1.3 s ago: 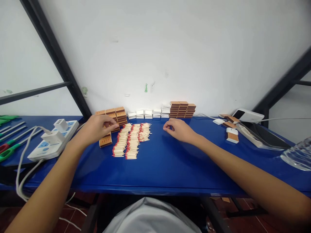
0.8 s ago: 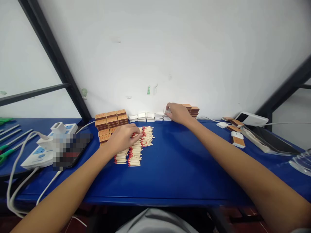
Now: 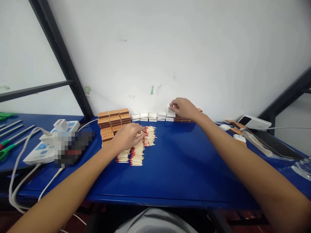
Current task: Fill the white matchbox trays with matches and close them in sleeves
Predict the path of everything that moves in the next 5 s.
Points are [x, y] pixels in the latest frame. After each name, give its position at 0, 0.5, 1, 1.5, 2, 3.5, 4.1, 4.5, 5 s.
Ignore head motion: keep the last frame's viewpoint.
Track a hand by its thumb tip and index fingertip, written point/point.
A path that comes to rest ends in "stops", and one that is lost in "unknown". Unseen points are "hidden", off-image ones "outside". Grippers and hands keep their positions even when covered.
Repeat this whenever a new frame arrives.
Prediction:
white matchbox tray: [172, 108] [163, 154] [162, 152] [152, 152] [154, 152] stops
red-tipped match: hidden hidden hidden hidden hidden hidden [154, 141] [158, 142] [155, 150]
left hand: [144, 134]/[144, 133] [156, 156]/[150, 145] [159, 158]/[154, 152] [148, 156]/[144, 150] [150, 158]/[145, 151] stops
right hand: [171, 108]/[171, 109] [160, 145]/[162, 148] [156, 140]/[156, 142] [156, 142]/[155, 141] [160, 141]/[160, 142] [156, 140]/[156, 141] [157, 141]/[157, 141] [161, 143]/[162, 144] [158, 151]/[158, 152]

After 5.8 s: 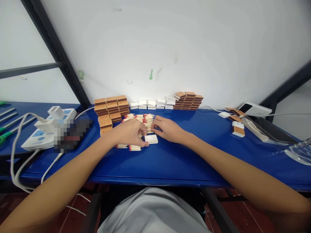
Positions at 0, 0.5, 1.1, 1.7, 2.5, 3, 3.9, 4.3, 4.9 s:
red-tipped match: hidden hidden [150, 133] [150, 133] [152, 137] [152, 139] hidden hidden hidden
right hand: [153, 130]/[153, 130] [152, 132]/[152, 133] [155, 132]/[156, 133] [154, 133]/[154, 134] [156, 136]/[157, 137] [156, 137]/[157, 138] [155, 133]/[154, 134] [153, 132]/[155, 133] [154, 136]/[155, 138]

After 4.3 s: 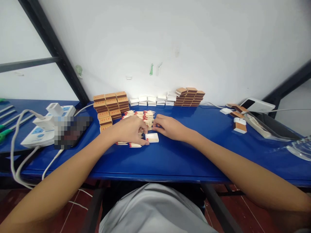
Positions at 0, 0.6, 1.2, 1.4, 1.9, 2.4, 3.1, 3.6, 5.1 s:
right hand: [154, 128]/[155, 129] [154, 133]/[156, 134] [155, 130]/[156, 131] [156, 129]/[158, 131] [154, 131]/[155, 133] [157, 131]/[158, 132] [154, 130]/[152, 132] [157, 127]/[159, 129] [153, 125]/[149, 122]

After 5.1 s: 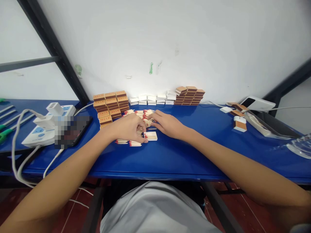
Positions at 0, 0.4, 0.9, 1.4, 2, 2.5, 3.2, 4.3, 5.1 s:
right hand: [153, 124]/[149, 121] [153, 123]/[152, 123] [154, 129]/[155, 129] [155, 132]/[155, 133] [157, 123]/[156, 122] [158, 121]/[159, 122] [159, 119]/[160, 121] [158, 126]/[159, 126] [162, 122]/[164, 124]

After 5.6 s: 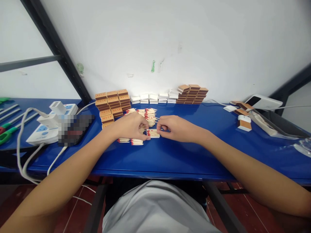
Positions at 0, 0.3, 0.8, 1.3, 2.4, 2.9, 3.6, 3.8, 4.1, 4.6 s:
red-tipped match: hidden hidden hidden hidden hidden [155, 120] [155, 127] [153, 131] hidden hidden
right hand: [160, 132]/[161, 133] [156, 132]/[157, 134] [160, 129]/[164, 129] [161, 124]/[163, 126] [157, 126]/[158, 126] [159, 119]/[160, 120] [161, 126]/[163, 129] [158, 132]/[159, 134] [156, 129]/[156, 132] [159, 121]/[161, 122]

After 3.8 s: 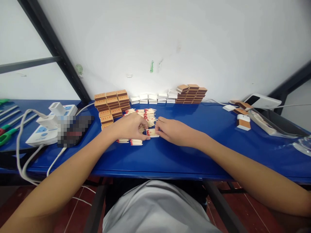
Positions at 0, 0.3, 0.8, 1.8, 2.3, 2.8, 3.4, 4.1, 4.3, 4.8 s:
right hand: [158, 132]/[159, 134] [155, 129]/[156, 132] [158, 121]/[160, 122] [156, 124]/[158, 126] [155, 124]/[157, 127] [163, 124]/[164, 126] [152, 118]/[158, 120] [157, 119]/[159, 119] [157, 119]/[158, 119] [161, 119]/[161, 120]

